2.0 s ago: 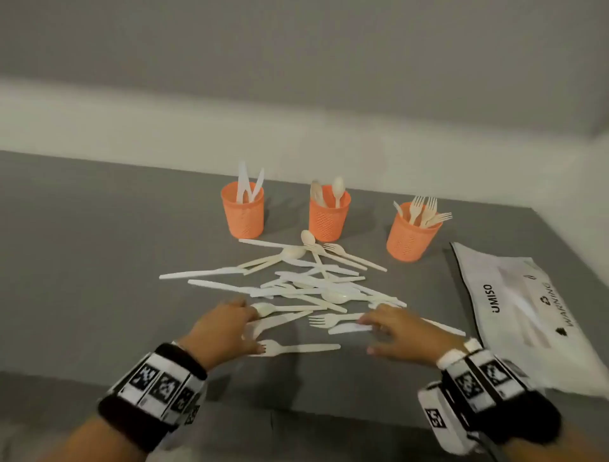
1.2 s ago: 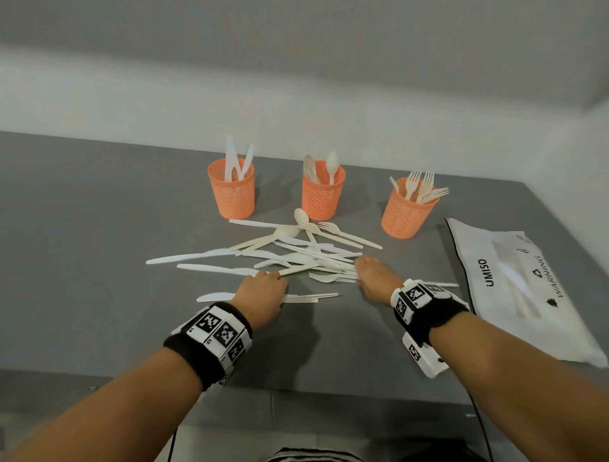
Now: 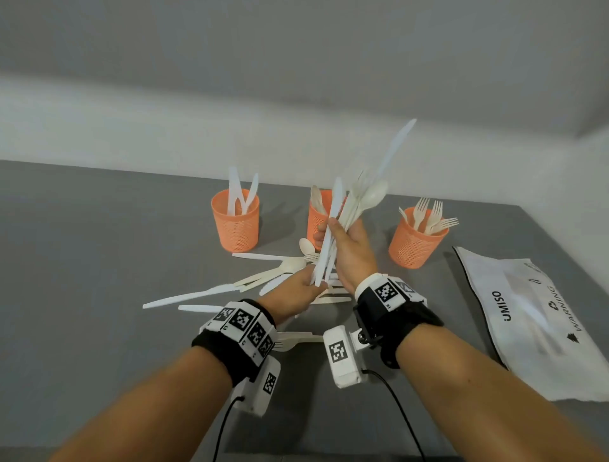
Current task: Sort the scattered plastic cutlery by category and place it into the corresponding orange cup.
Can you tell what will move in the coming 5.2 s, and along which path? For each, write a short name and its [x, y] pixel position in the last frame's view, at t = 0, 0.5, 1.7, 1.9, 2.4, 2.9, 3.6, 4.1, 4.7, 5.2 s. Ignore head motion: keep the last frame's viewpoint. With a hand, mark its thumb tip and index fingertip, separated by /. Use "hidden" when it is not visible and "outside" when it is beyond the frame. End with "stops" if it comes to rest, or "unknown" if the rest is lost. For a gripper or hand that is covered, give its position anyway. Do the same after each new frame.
bunch of mixed plastic cutlery: [344, 217] [268, 225] [208, 262] [242, 262] [221, 259] [224, 257] [252, 257] [315, 245] [280, 221] [235, 199]
left hand: [331, 282]/[336, 275] [293, 224]/[303, 235] [221, 236]/[222, 259] [256, 241]/[264, 258] [232, 239]/[236, 259] [235, 238]/[240, 254] [266, 253]/[270, 249] [336, 231]/[334, 244] [296, 208]/[302, 209] [253, 190]/[258, 184]
right hand: [333, 219]/[331, 209] [276, 248]/[271, 232] [318, 283]/[318, 282] [280, 251]/[282, 251] [281, 318]/[273, 304] [321, 316]/[317, 278] [358, 282]/[356, 284] [348, 232]/[346, 243] [291, 230]/[280, 212] [271, 235]/[264, 225]

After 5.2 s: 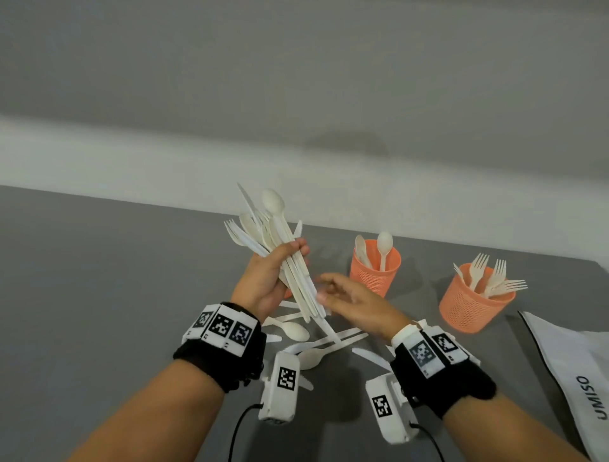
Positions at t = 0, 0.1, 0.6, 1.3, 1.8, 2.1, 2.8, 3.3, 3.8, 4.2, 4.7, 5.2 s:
bunch of mixed plastic cutlery: [281, 253] [278, 252] [264, 256] [234, 243] [248, 260] [249, 258] [218, 242] [252, 273] [260, 271] [265, 271] [260, 271] [267, 267]
bunch of white plastic knives: hidden hidden hidden [321, 288] [298, 272] [320, 270] [324, 286] [320, 278] [308, 274] [310, 272] [315, 271] [326, 273]
left hand: [300, 244]/[306, 241] [296, 238]/[296, 233] [281, 240]/[280, 243] [251, 231]/[252, 231] [266, 246]/[263, 241] [262, 244]/[262, 235] [232, 229]/[224, 226] [273, 257]/[271, 258] [282, 253]/[279, 258] [287, 254]/[282, 260] [282, 250]/[279, 249] [293, 249]/[285, 244]
right hand: [315, 294]/[308, 281] [309, 298]/[297, 297] [310, 296]/[303, 306] [327, 308]/[337, 318] [287, 289]/[277, 285] [305, 295]/[292, 287] [315, 301]/[321, 314] [312, 282]/[316, 289] [300, 280]/[299, 280] [304, 279]/[296, 270] [308, 280]/[300, 275] [308, 262]/[298, 290]

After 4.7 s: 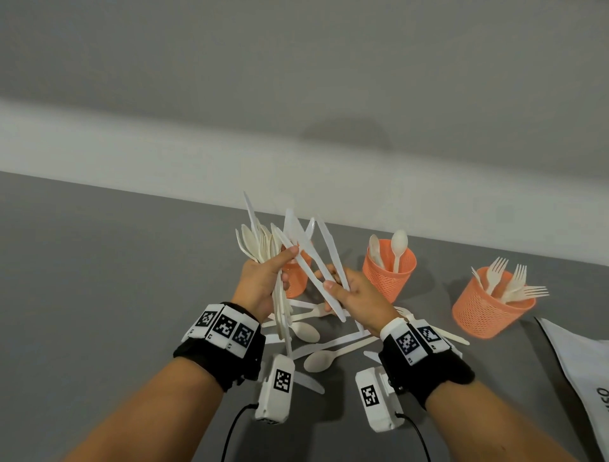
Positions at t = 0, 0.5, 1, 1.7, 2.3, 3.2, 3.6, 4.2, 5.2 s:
bunch of mixed plastic cutlery: [272, 271] [281, 267] [282, 274] [264, 263] [253, 268] [235, 247] [226, 249] [252, 254] [265, 269]
bunch of white plastic knives: [328, 271] [341, 275] [359, 242] [321, 239] [285, 236] [285, 236] [285, 236] hidden hidden
left hand: [296, 249]/[292, 248] [308, 249]/[299, 243] [309, 261]/[305, 256] [288, 265]/[288, 262] [277, 264]/[276, 259] [252, 230]/[254, 224] [239, 230]/[234, 228] [267, 241]/[281, 242] [281, 256]/[292, 255]
right hand: [322, 281]/[314, 276] [323, 262]/[311, 291] [351, 230]/[348, 227] [290, 192]/[298, 175] [312, 189]/[304, 192] [280, 278]/[272, 285] [294, 277]/[310, 291] [277, 272]/[272, 268] [283, 224]/[276, 231]

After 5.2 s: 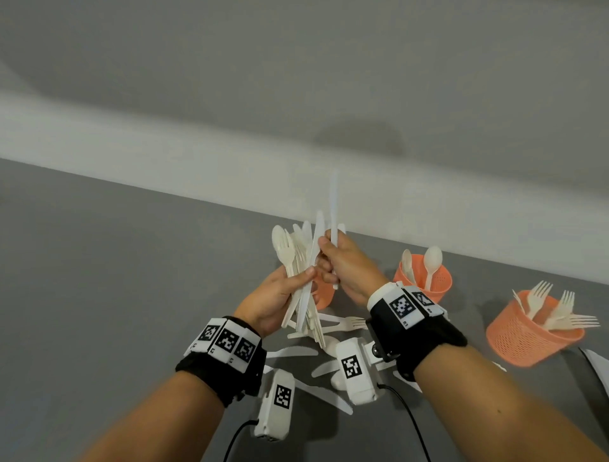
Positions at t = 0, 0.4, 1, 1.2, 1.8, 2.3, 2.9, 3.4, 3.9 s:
bunch of mixed plastic cutlery: [300, 281] [283, 274] [294, 274] [300, 274] [354, 289] [419, 307] [460, 326] [469, 335] [462, 328]
bunch of cream plastic forks: hidden hidden hidden hidden [402, 270] [428, 289] [513, 328] [484, 312] [597, 277]
left hand: [317, 268]/[328, 268] [300, 258]/[298, 270] [311, 265]/[321, 261] [319, 267]/[327, 265] [369, 275]/[378, 266] [444, 312]/[464, 288] [480, 315]/[500, 308] [497, 334]/[499, 325] [483, 320]/[482, 309]
right hand: [319, 236]/[312, 242] [365, 194]/[358, 198] [332, 214]/[353, 188] [313, 242]/[314, 237] [429, 241]/[417, 246] [416, 299]/[419, 277] [505, 295]/[501, 288] [483, 297]/[474, 299] outside

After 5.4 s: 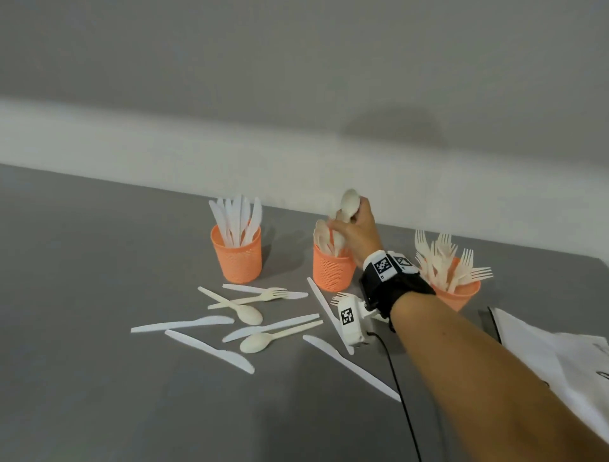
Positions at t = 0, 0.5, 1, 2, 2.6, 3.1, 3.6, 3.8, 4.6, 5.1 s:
small bunch of mixed plastic cutlery: hidden hidden hidden [215, 311] [221, 309] [218, 315] [210, 318] [174, 313] [180, 313] [176, 319]
white plastic knife: [183, 324] [183, 324] [205, 344] hidden hidden hidden hidden hidden hidden hidden
white plastic knife: [209, 350] [209, 350] [200, 361] hidden hidden hidden hidden hidden hidden hidden
white plastic knife: [352, 367] [352, 367] [323, 379] hidden hidden hidden hidden hidden hidden hidden
white plastic knife: [271, 327] [271, 327] [271, 327] [286, 347] hidden hidden hidden hidden hidden hidden
white plastic knife: [329, 314] [329, 314] [329, 314] [329, 314] [329, 314] [329, 314] [329, 314] [329, 314] [305, 307] [253, 346]
white plastic knife: [265, 291] [265, 291] [265, 291] [265, 291] [265, 291] [265, 291] [265, 291] [235, 289] [207, 348] [200, 357]
cream plastic spoon: [233, 306] [233, 306] [233, 306] [233, 306] [233, 306] [233, 306] [231, 304] [230, 303] [216, 355] [211, 364]
cream plastic fork: [251, 299] [251, 299] [251, 299] [251, 299] [251, 299] [251, 299] [251, 299] [232, 301] [220, 335] [227, 331]
cream plastic fork: [375, 312] [375, 312] [375, 312] [375, 312] [368, 318] [362, 323] [220, 310] hidden hidden hidden

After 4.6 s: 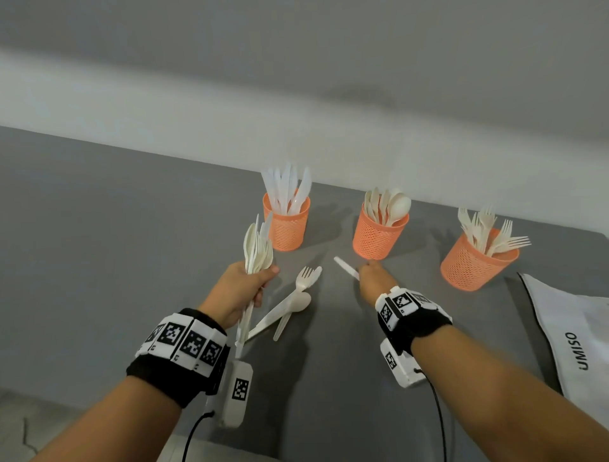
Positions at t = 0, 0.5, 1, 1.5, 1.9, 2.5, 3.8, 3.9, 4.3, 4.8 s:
small bunch of mixed plastic cutlery: [253, 274] [251, 280] [235, 285] [253, 283] [292, 257] [319, 250] [264, 222] [265, 223] stops
white plastic knife: [354, 272] [313, 310] [306, 298] [307, 287] hidden hidden hidden hidden hidden hidden
white plastic knife: [281, 307] [274, 315] [300, 297] hidden hidden hidden hidden hidden hidden hidden
cream plastic spoon: [290, 312] [284, 321] [320, 318] [314, 308] hidden hidden hidden hidden hidden hidden
cream plastic fork: [292, 295] [296, 291] [302, 305] [298, 294] hidden hidden hidden hidden hidden hidden
left hand: [278, 268]/[266, 278] [276, 272]/[266, 281] [260, 277]/[251, 285] [277, 273]/[268, 283] [320, 247]/[315, 250] [338, 237]/[342, 242] [286, 225]/[292, 221] [287, 225]/[294, 220] [286, 225]/[294, 221] [285, 225]/[287, 224]
right hand: [367, 279]/[360, 275] [281, 298]/[295, 277] [305, 322]/[329, 302] [324, 308]/[325, 303] [303, 256]/[299, 251] [339, 227]/[332, 235] [267, 188]/[267, 172] [268, 186]/[268, 175] [286, 179]/[283, 168] [285, 167]/[286, 174]

